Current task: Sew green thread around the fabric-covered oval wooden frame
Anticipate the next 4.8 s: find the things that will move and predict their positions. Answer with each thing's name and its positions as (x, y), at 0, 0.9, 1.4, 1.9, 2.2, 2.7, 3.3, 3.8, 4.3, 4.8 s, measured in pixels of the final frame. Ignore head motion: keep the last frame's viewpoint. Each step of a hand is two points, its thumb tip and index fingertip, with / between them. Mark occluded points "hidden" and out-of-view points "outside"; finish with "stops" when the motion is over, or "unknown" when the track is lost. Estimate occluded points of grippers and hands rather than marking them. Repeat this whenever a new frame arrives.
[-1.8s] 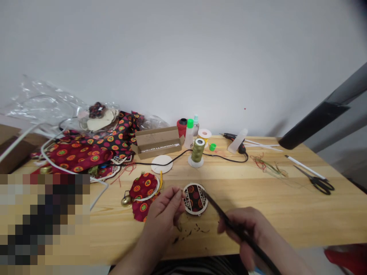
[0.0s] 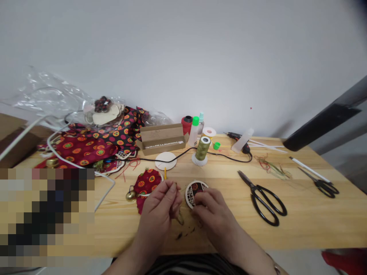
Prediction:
strand of green thread: (178, 210) (186, 188) (186, 187) (186, 187) (186, 187) (189, 189) (194, 194) (198, 191) (205, 187) (198, 185)
left hand: (180, 184)/(179, 189) (191, 183)/(197, 184) (189, 183)/(196, 182) (189, 182)/(196, 184) (189, 183)/(196, 184) (191, 185)/(196, 186) (201, 195)/(203, 208) (201, 194)/(206, 206) (202, 197)/(204, 206) (199, 196)/(203, 199)
right hand: (197, 209)/(193, 214) (199, 194)/(196, 198) (194, 198)/(192, 203) (193, 202)/(190, 207) (193, 202)/(190, 207) (200, 195)/(195, 194) (197, 195)/(193, 192) (202, 187)/(204, 194) (210, 175)/(212, 181) (201, 168)/(197, 172)

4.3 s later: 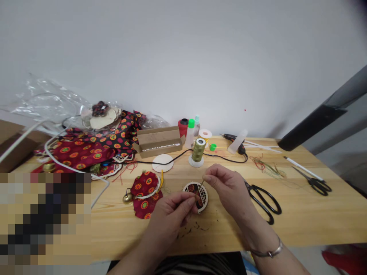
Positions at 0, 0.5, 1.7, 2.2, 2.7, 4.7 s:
strand of green thread: (200, 188) (193, 186) (177, 180) (174, 171) (178, 169) (209, 194)
left hand: (197, 198)/(199, 206) (194, 197)/(198, 199) (169, 173)/(167, 167) (142, 164)/(141, 163) (150, 172)/(150, 168) unknown
right hand: (205, 176)/(206, 182) (195, 170)/(193, 173) (189, 181)/(188, 190) (202, 175)/(200, 177) (202, 160)/(201, 164) (290, 170)/(283, 186)

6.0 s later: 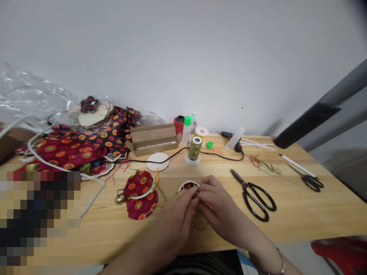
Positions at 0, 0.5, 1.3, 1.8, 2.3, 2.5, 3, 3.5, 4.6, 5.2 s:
large black-handled scissors: (249, 189) (249, 189) (249, 189) (250, 192) (249, 208) (228, 229) (207, 219) (205, 215) (213, 230) (253, 189)
strand of green thread: (196, 196) (194, 200) (189, 197) (187, 195) (189, 196) (185, 194) (184, 199) (184, 199) (184, 197) (184, 194)
left hand: (195, 199)/(203, 189) (194, 203)/(201, 203) (190, 197)/(193, 200) (189, 194)/(191, 197) (190, 194)/(191, 199) (187, 193)/(189, 196) (187, 198)/(193, 199) (188, 199)/(197, 200) (185, 196)/(190, 197) (185, 193)/(187, 196)
right hand: (197, 201)/(198, 212) (198, 201)/(197, 208) (226, 182)/(222, 181) (254, 197)/(253, 192) (244, 219)/(238, 203) (231, 259)/(220, 232) (205, 240)/(208, 231) (207, 228)/(205, 223) (216, 241)/(224, 243) (255, 194)/(256, 195)

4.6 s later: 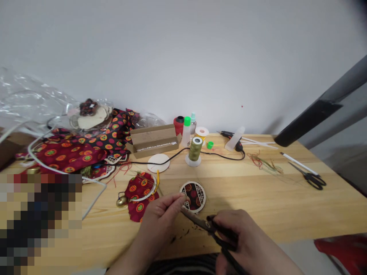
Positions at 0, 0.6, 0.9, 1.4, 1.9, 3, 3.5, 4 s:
large black-handled scissors: (216, 231) (254, 189) stops
strand of green thread: (185, 199) (185, 195) (187, 195) (187, 198) (187, 195) (181, 192) (182, 191) (184, 181)
left hand: (186, 197)/(192, 198) (186, 194)/(188, 197) (188, 194)/(191, 199) (190, 198)/(196, 201) (186, 196)/(191, 201) (184, 193)/(186, 199) (182, 193)/(185, 195) (186, 183)/(190, 184)
right hand: (218, 242)/(227, 244) (257, 193)/(257, 194) (227, 193)/(222, 182) (189, 198)/(186, 197) (194, 191)/(194, 198) (204, 201)/(205, 207) (204, 197)/(203, 201) (198, 190)/(195, 194)

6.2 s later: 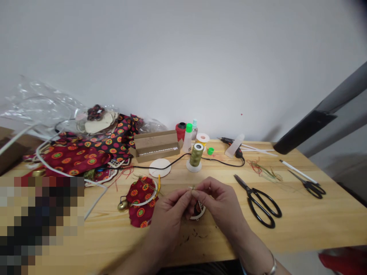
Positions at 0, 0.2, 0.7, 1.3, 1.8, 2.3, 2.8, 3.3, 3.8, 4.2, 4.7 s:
strand of green thread: (192, 189) (192, 190) (194, 192) (196, 192) (195, 190) (189, 198) (179, 188) (176, 190) (173, 189) (175, 191) (176, 191)
left hand: (195, 192)/(198, 196) (195, 193)/(199, 197) (197, 195)/(200, 198) (200, 196)/(203, 203) (196, 194)/(198, 195) (188, 189)/(191, 189) (178, 184)/(183, 182) (177, 189)/(180, 186) (174, 194)/(178, 197) (178, 195)/(179, 206) (180, 196)/(182, 207)
right hand: (192, 191)/(197, 195) (192, 192)/(198, 195) (194, 193)/(193, 189) (196, 191)/(199, 196) (199, 184)/(196, 189) (198, 191)/(187, 177) (183, 200)/(176, 180) (184, 188)/(175, 177) (185, 150)/(183, 158) (196, 129)/(194, 131) (209, 113)/(206, 113)

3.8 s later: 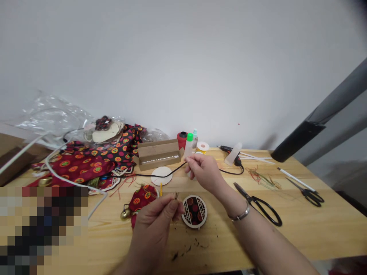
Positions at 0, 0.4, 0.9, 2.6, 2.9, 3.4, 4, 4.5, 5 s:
strand of green thread: (177, 196) (178, 197) (180, 198) (176, 195) (180, 194) (192, 204) (196, 203) (205, 191) (198, 190)
left hand: (178, 200)/(181, 204) (181, 201)/(183, 213) (184, 202)/(185, 213) (182, 199)/(180, 206) (181, 199)/(183, 202) (192, 207)/(194, 221) (198, 211)/(202, 221) (199, 209)/(203, 221) (204, 214)/(207, 222)
right hand: (187, 158)/(185, 166) (198, 139)/(195, 141) (209, 125)/(206, 125) (264, 165)/(270, 136) (239, 198)/(227, 198) (193, 208)/(188, 196) (196, 198)/(200, 205) (209, 174)/(214, 181) (193, 170)/(196, 176)

